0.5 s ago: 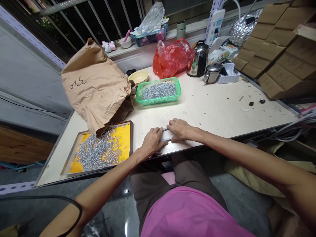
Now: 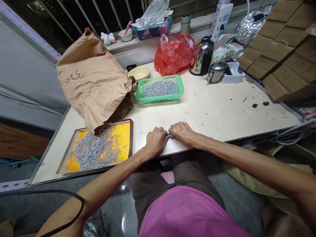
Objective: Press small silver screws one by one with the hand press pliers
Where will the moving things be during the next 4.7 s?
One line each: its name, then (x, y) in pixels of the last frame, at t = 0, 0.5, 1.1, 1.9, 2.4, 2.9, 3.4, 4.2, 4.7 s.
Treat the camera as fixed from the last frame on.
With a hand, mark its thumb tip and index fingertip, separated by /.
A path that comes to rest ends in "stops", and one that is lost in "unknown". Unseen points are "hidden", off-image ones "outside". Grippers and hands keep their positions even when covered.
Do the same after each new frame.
silver hand press pliers: (168, 136) (158, 140) (157, 143) (157, 144) (159, 144) (159, 145) (159, 144) stops
left hand: (168, 138)/(166, 136) (179, 154)/(177, 141) (158, 153)/(159, 150) (141, 120)/(142, 123) (120, 138)/(123, 138) (124, 150)/(124, 153) (125, 146)/(125, 146) (153, 149)/(150, 150) (156, 149)/(154, 152)
right hand: (171, 136)/(173, 135) (171, 131)/(171, 127) (166, 144)/(167, 141) (169, 145)/(166, 144) (170, 147)/(169, 145) (170, 148)/(168, 145) (169, 146)/(167, 143) stops

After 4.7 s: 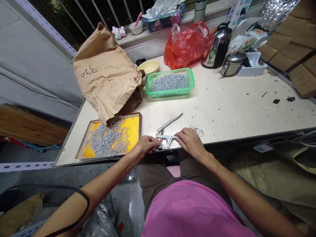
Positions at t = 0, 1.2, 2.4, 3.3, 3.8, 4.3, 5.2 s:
right hand: (177, 139)/(175, 136) (176, 140)/(174, 126) (174, 140)/(170, 126) (179, 123)/(176, 125) (179, 123)/(175, 123) (178, 122)/(173, 122) (174, 139)/(176, 129)

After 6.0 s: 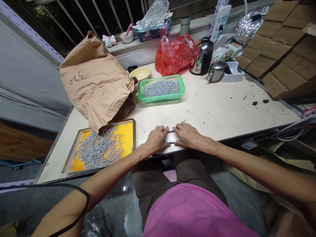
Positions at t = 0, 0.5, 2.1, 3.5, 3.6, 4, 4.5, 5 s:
silver hand press pliers: (170, 137) (171, 140) (158, 137) (159, 144) (159, 144) (159, 140) stops
left hand: (169, 144)/(169, 130) (170, 143)/(169, 139) (185, 163)/(184, 149) (130, 150)/(130, 152) (130, 150)/(130, 153) (129, 152)/(131, 153) (151, 146)/(150, 147) (158, 146)/(155, 150)
right hand: (176, 143)/(175, 132) (175, 141)/(176, 141) (149, 150)/(148, 152) (168, 148)/(167, 145) (168, 147)/(167, 145) (170, 140)/(169, 141) stops

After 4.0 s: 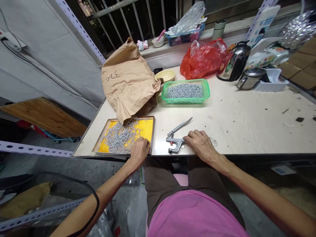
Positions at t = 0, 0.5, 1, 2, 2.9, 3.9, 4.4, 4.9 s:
silver hand press pliers: (177, 139) (177, 138) (178, 137) (177, 138) (178, 139) (189, 136) (178, 137) (176, 138)
small silver screw: hidden (169, 142) (173, 146) (172, 148) hidden hidden hidden hidden
left hand: (147, 144)/(148, 146) (169, 143)/(167, 144) (175, 144)/(172, 147) (175, 148)/(171, 151) (176, 144)/(176, 141) (189, 140)/(187, 138) (195, 153)/(196, 143) (182, 157)/(185, 151)
right hand: (188, 140)/(186, 142) (190, 140)/(187, 141) (190, 140)/(187, 140) (187, 144)/(182, 124) (187, 142)/(189, 134) (191, 139)/(192, 138) (193, 131)/(195, 131) (182, 143)/(183, 143)

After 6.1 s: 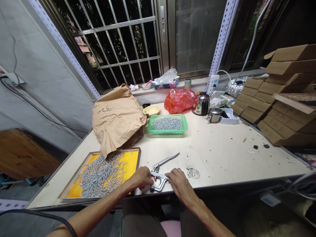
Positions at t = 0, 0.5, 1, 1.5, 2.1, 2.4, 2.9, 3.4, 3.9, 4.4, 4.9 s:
left hand: (151, 184)/(149, 186) (151, 135)/(151, 132) (129, 177)/(130, 180) (132, 183)/(135, 182) (134, 183)/(134, 186) (133, 177)/(135, 177) (134, 175)/(131, 176) (155, 180)/(154, 181) (159, 182)/(157, 185) (162, 182)/(158, 185) (162, 185)/(159, 188)
right hand: (171, 179)/(165, 177) (171, 179)/(167, 177) (173, 182)/(169, 178) (172, 183)/(169, 178) (171, 182)/(168, 178) (171, 181)/(168, 177) (172, 181)/(168, 177) (172, 180)/(168, 176) (171, 176)/(168, 175) (172, 175)/(169, 174) (174, 180)/(169, 158)

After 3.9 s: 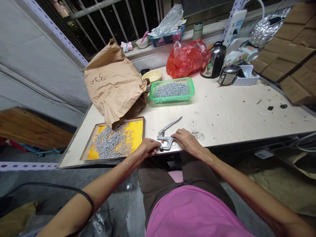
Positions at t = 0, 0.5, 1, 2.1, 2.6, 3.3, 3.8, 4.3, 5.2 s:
silver hand press pliers: (167, 136) (168, 136) (168, 137) (168, 137) (176, 133) (177, 130) (175, 131) (167, 138) (165, 144)
small silver screw: (161, 144) (163, 145) (163, 147) (163, 146) hidden hidden hidden hidden (154, 120)
left hand: (163, 144)/(161, 147) (165, 144)/(162, 147) (166, 147)/(163, 149) (164, 142)/(160, 148) (175, 140)/(174, 128) (177, 135)/(175, 133) (176, 137)/(175, 129) (185, 150)/(185, 141) (140, 137)/(139, 140)
right hand: (174, 139)/(171, 139) (175, 138)/(172, 138) (177, 142)/(172, 124) (177, 140)/(177, 131) (180, 140)/(177, 128) (179, 133)/(181, 132) (179, 137)/(177, 127) (177, 123)/(173, 120) (156, 121)/(155, 120)

